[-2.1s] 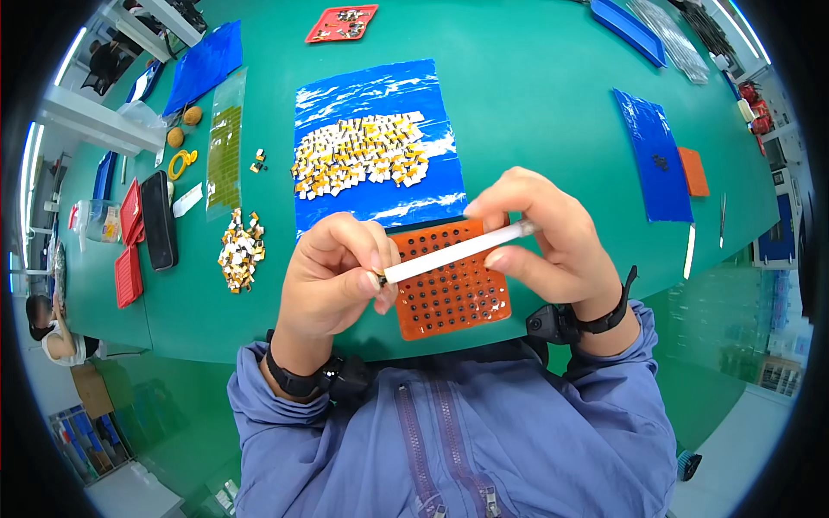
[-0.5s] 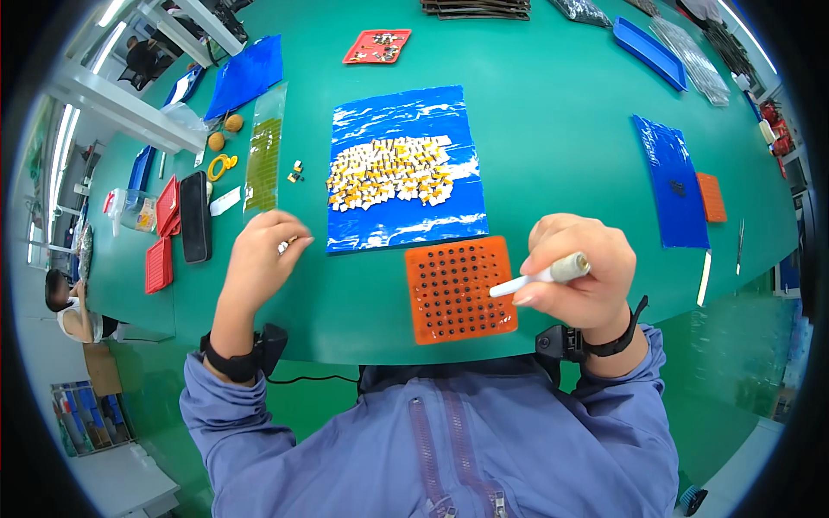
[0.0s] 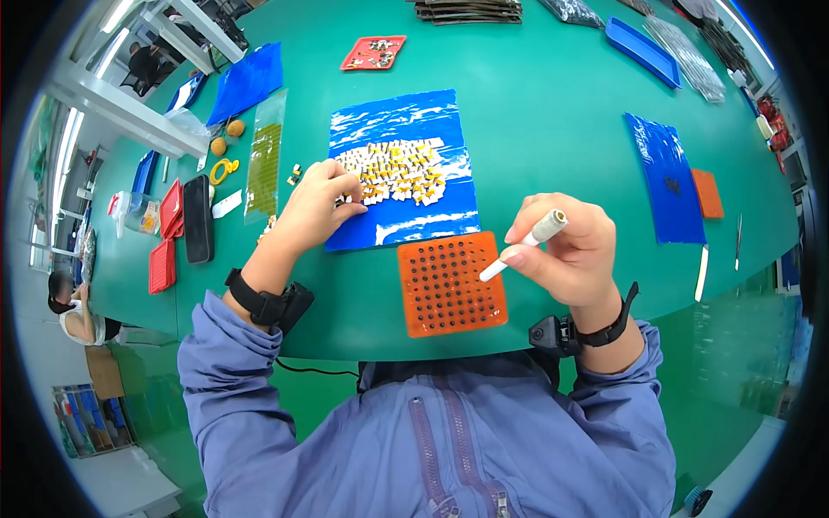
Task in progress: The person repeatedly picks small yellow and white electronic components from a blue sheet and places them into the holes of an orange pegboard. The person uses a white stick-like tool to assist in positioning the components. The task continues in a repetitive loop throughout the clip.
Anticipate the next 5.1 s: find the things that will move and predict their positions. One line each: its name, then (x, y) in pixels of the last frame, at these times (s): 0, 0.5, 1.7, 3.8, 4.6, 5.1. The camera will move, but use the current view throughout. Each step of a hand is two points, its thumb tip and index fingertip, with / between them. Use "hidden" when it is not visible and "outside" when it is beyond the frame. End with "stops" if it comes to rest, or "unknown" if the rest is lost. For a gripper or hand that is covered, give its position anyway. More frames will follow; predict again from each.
white stick tool: (518, 249) (473, 243) (459, 266) (512, 265) (475, 243) (464, 258)
small yellow and white component: hidden (391, 262) (395, 289) hidden hidden hidden
small yellow and white component: hidden hidden hidden hidden (379, 256) (394, 287)
left hand: (359, 210)/(354, 199) (378, 260)/(372, 251) (389, 290)/(384, 279) (352, 209)/(347, 199) (371, 259)/(369, 245) (384, 286)/(380, 273)
right hand: (500, 252)/(519, 249) (496, 250)/(497, 232) (484, 262)/(484, 248) (487, 281)/(518, 263) (497, 250)/(498, 230) (488, 260)/(483, 242)

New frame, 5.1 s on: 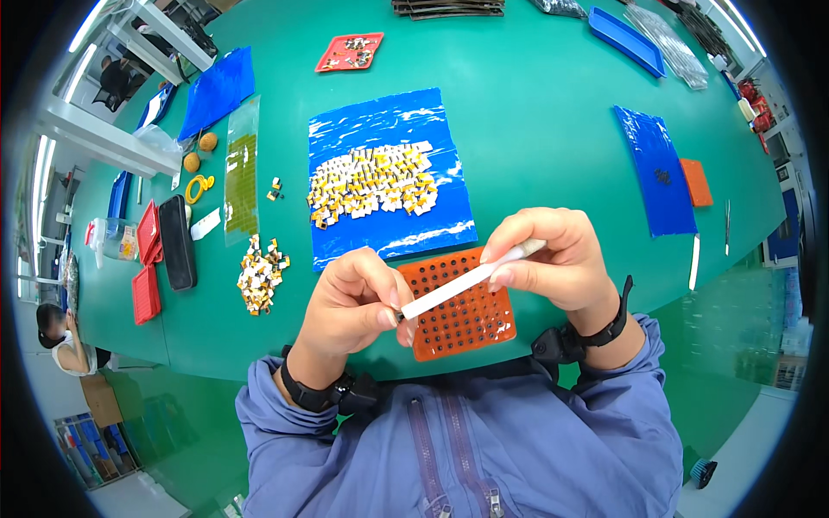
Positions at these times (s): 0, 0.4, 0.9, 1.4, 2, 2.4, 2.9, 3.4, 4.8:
white stick tool: (471, 278) (467, 282) (466, 283) (464, 282) (531, 316) (523, 321) (532, 260) (535, 253) (653, 213)
small yellow and white component: (399, 316) (400, 312) (400, 315) (399, 312) (394, 268) (369, 258) hidden hidden hidden
left hand: (389, 317)/(382, 302) (397, 313)/(388, 303) (399, 319)/(389, 309) (398, 316)/(388, 306) (384, 266)/(378, 261) (361, 260)/(355, 251) (303, 235)/(296, 222) (320, 228)/(311, 224) (307, 194)/(312, 192)
right hand: (497, 278)/(490, 260) (491, 276)/(489, 264) (490, 275)/(489, 266) (488, 273)/(487, 266) (498, 328)/(522, 311) (492, 334)/(516, 318) (520, 255)/(535, 251) (523, 244)/(541, 247) (655, 207)/(652, 207)

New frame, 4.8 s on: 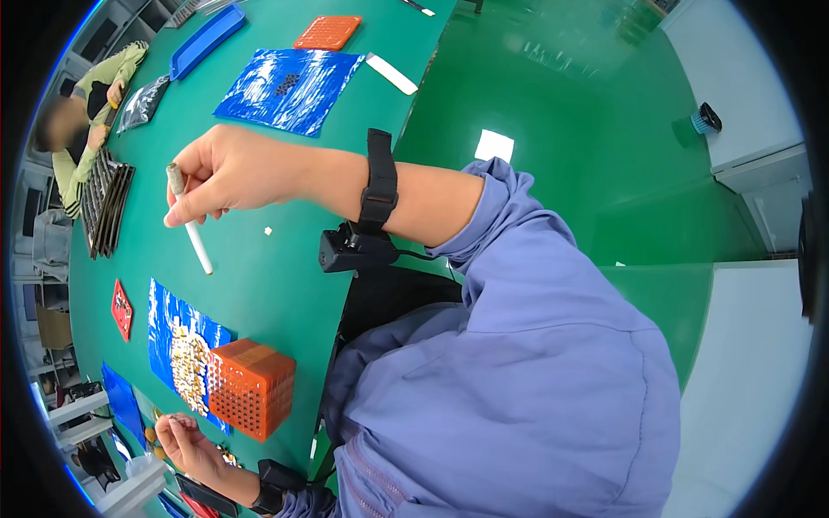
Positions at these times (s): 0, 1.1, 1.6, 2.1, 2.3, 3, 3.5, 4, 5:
white stick tool: (189, 220) (179, 387) (193, 384) (199, 387) (202, 389) (206, 385) (206, 381) (192, 373) (185, 346)
small yellow and white component: hidden (194, 433) (200, 428) (203, 432) (204, 432) (204, 432) (202, 425) (197, 408) hidden
left hand: (172, 421)/(172, 417) (187, 437)/(189, 434) (194, 431)/(197, 430) (198, 435)/(200, 432) (199, 436)/(201, 433) (202, 437)/(202, 436) (201, 427)/(200, 425) (196, 413)/(194, 413) (212, 408)/(202, 409)
right hand: (177, 226)/(188, 216) (177, 376)/(174, 371) (187, 368)/(185, 366) (201, 377)/(189, 372) (203, 378)/(191, 372) (206, 372)/(196, 372) (205, 368)/(197, 367) (197, 383)/(189, 373) (180, 345)/(181, 340)

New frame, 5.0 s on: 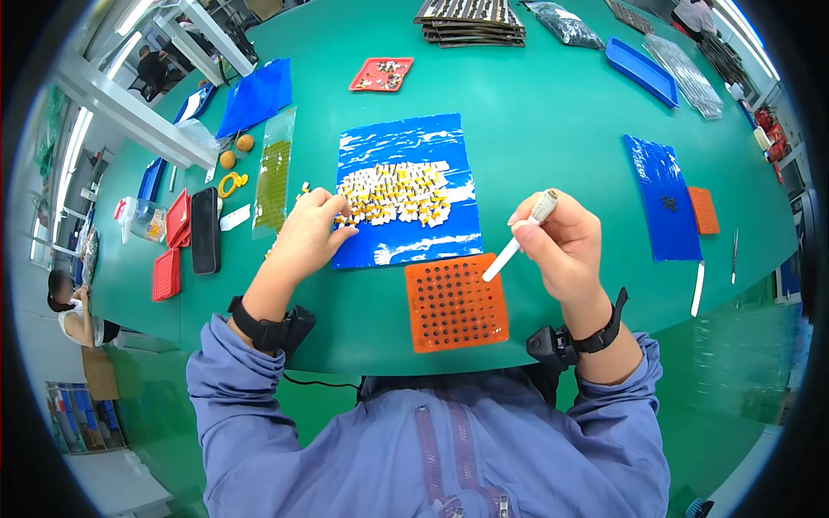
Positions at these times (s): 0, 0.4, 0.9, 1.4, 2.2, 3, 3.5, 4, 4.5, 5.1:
white stick tool: (518, 240) (517, 243) (517, 241) (472, 259) (469, 265) (464, 273) (464, 275) (480, 260) (487, 254) (523, 223)
small yellow and white component: hidden hidden hidden (400, 277) (405, 286) (405, 289) (406, 291) (399, 262) (415, 254) hidden
left hand: (351, 231)/(344, 218) (353, 230)/(347, 220) (352, 230)/(344, 221) (388, 268)/(383, 262) (396, 286)/(390, 277) (398, 287)/(393, 281) (398, 288)/(394, 281) (394, 262)/(388, 259) (411, 258)/(406, 252) (303, 249)/(298, 243)
right hand: (515, 232)/(521, 233) (512, 235)/(523, 236) (512, 233)/(521, 233) (494, 266)/(492, 248) (492, 258)/(488, 248) (486, 273)/(484, 257) (484, 270)/(481, 257) (491, 265)/(496, 254) (466, 259)/(489, 254) (523, 211)/(526, 211)

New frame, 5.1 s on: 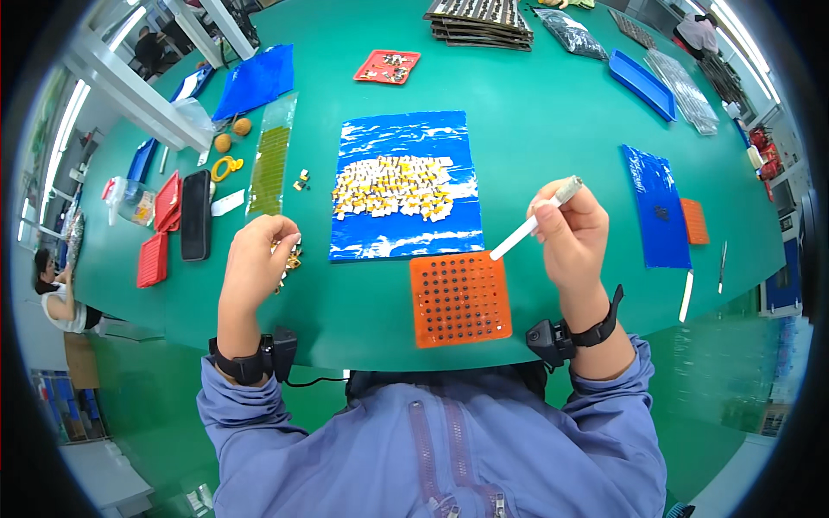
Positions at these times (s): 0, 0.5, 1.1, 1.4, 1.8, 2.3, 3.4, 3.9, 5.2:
white stick tool: (534, 221) (522, 225) (479, 253) (478, 254) (476, 255) (476, 261) (475, 272) (486, 255) (530, 232)
small yellow and white component: hidden hidden (410, 268) (410, 271) (409, 276) (415, 280) (416, 289) (414, 258) hidden
left hand: (300, 238)/(296, 232) (341, 221)/(329, 209) (398, 259)/(394, 253) (400, 262)/(395, 259) (403, 273)/(397, 267) (410, 277)/(400, 269) (411, 289)/(402, 277) (408, 258)/(401, 253) (329, 214)/(325, 203)
right hand: (534, 209)/(537, 210) (520, 209)/(524, 209) (501, 257)/(497, 241) (497, 260)/(496, 244) (499, 255)/(495, 242) (497, 253)/(495, 248) (496, 269)/(496, 255) (500, 260)/(502, 248) (527, 225)/(532, 224)

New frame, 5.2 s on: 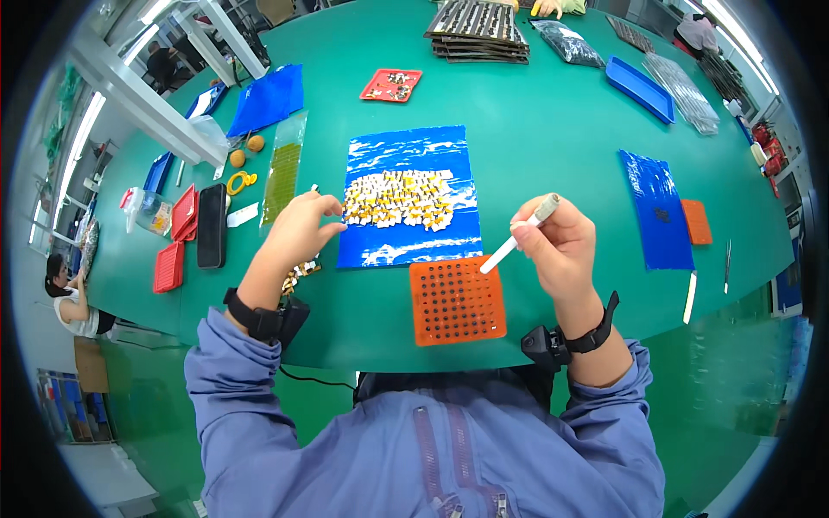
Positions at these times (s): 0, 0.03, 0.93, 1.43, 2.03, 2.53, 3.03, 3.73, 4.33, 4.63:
white stick tool: (518, 236) (520, 236) (523, 238) (476, 259) (472, 260) (473, 272) (470, 280) stops
small yellow and white component: hidden hidden hidden (400, 277) (407, 280) (414, 279) (416, 292) stops
left hand: (338, 226)/(333, 215) (340, 223)/(335, 213) (348, 225)/(340, 218) (394, 274)/(390, 267) (400, 274)/(394, 271) (407, 278)/(401, 270) (411, 290)/(405, 283) stops
right hand: (515, 229)/(520, 228) (517, 229)/(522, 227) (518, 231)/(524, 227) (496, 268)/(494, 252) (492, 264)/(489, 252) (480, 275)/(484, 267) (479, 282)/(481, 271) (481, 294)/(483, 283) (480, 288)/(480, 278) (483, 283)/(481, 280)

